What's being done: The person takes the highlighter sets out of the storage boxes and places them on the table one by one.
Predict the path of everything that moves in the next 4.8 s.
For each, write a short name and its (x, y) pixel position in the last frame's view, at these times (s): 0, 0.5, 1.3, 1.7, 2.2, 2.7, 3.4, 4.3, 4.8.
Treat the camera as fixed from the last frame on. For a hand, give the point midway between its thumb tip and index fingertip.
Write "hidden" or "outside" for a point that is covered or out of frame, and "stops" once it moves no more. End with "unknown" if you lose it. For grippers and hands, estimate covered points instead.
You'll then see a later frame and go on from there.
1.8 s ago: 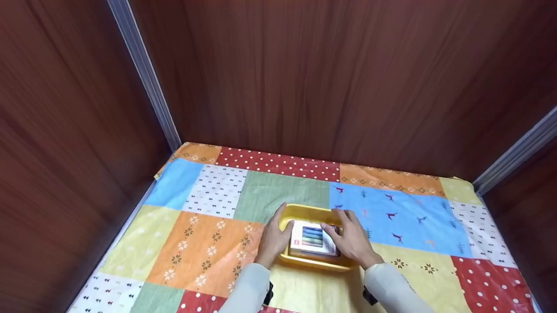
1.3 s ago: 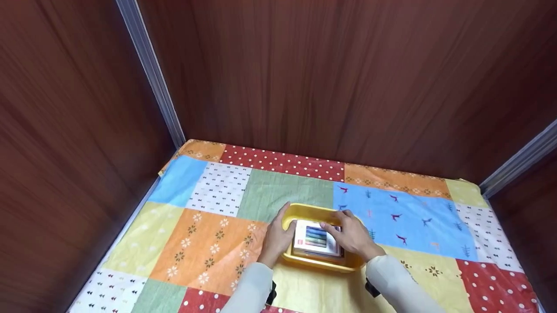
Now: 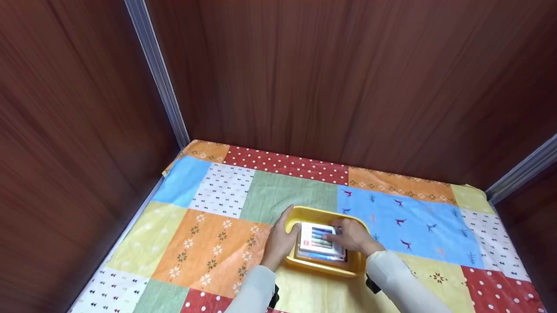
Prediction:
white box of highlighters: (321, 238) (322, 237) (326, 235) (326, 236) (325, 236) (327, 236) (331, 235) (346, 223) (355, 221)
right hand: (330, 229) (331, 229) (335, 225) (336, 227) (338, 229) (342, 231) (343, 230) (358, 219) (369, 218)

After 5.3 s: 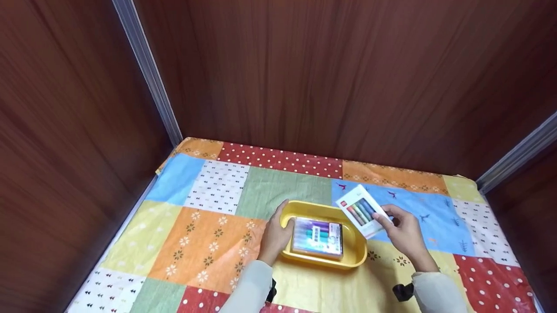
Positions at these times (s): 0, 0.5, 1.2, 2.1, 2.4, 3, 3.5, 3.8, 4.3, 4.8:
white box of highlighters: (363, 211) (371, 214) (381, 225) (384, 236) (383, 239) (381, 244) (378, 247) (379, 248) (380, 251) (386, 254)
right hand: (377, 211) (384, 215) (394, 228) (397, 240) (395, 242) (392, 247) (390, 251) (391, 253) (393, 257) (393, 259)

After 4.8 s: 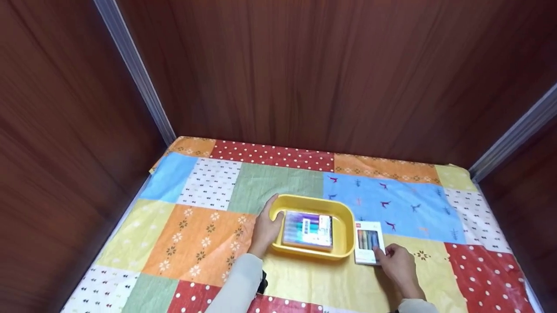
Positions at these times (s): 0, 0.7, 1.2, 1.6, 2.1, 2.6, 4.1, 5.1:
white box of highlighters: (369, 243) (367, 241) (355, 235) stops
right hand: (383, 249) (384, 249) (384, 244) (372, 224) (347, 213) (331, 212) (321, 218) (325, 217)

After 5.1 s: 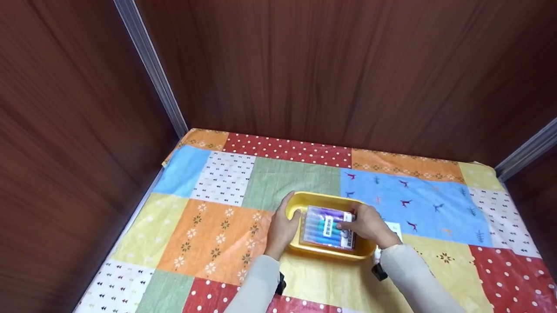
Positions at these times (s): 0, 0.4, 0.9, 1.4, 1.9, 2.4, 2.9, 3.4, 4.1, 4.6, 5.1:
clear pack of purple, green and blue highlighters: (329, 229) (330, 228) (331, 230) (331, 230) (331, 231) (331, 230) (332, 230) (334, 228) (337, 225) (341, 221) (347, 216)
right hand: (344, 216) (347, 218) (349, 222) (348, 223) (348, 225) (348, 225) (348, 223) (350, 222) (352, 221) (356, 217) (363, 213)

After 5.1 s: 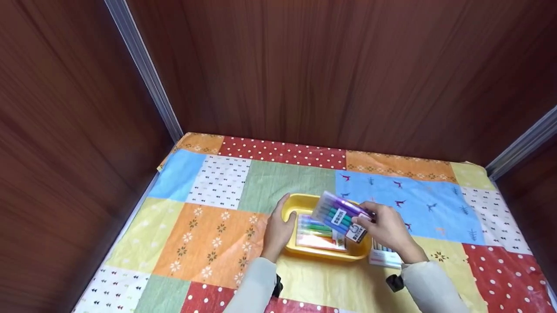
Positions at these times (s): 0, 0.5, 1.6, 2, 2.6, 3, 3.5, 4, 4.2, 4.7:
clear pack of purple, green and blue highlighters: (342, 217) (351, 212) (376, 208) (388, 210) (405, 212) (414, 217) (426, 228) (422, 242) stops
right hand: (357, 213) (366, 209) (392, 208) (403, 211) (423, 213) (431, 219) (443, 232) (441, 246) stops

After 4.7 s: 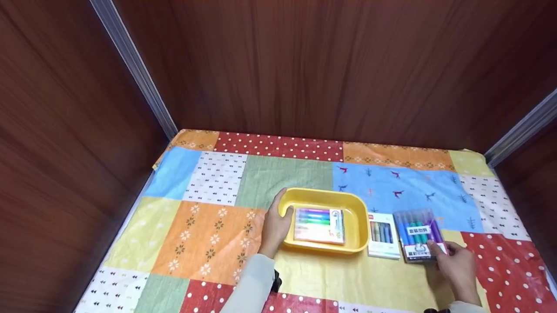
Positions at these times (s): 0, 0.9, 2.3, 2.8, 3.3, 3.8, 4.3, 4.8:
right hand: (439, 239) (438, 245) (416, 225) (385, 214) (362, 210) (343, 209) (330, 215) (327, 217)

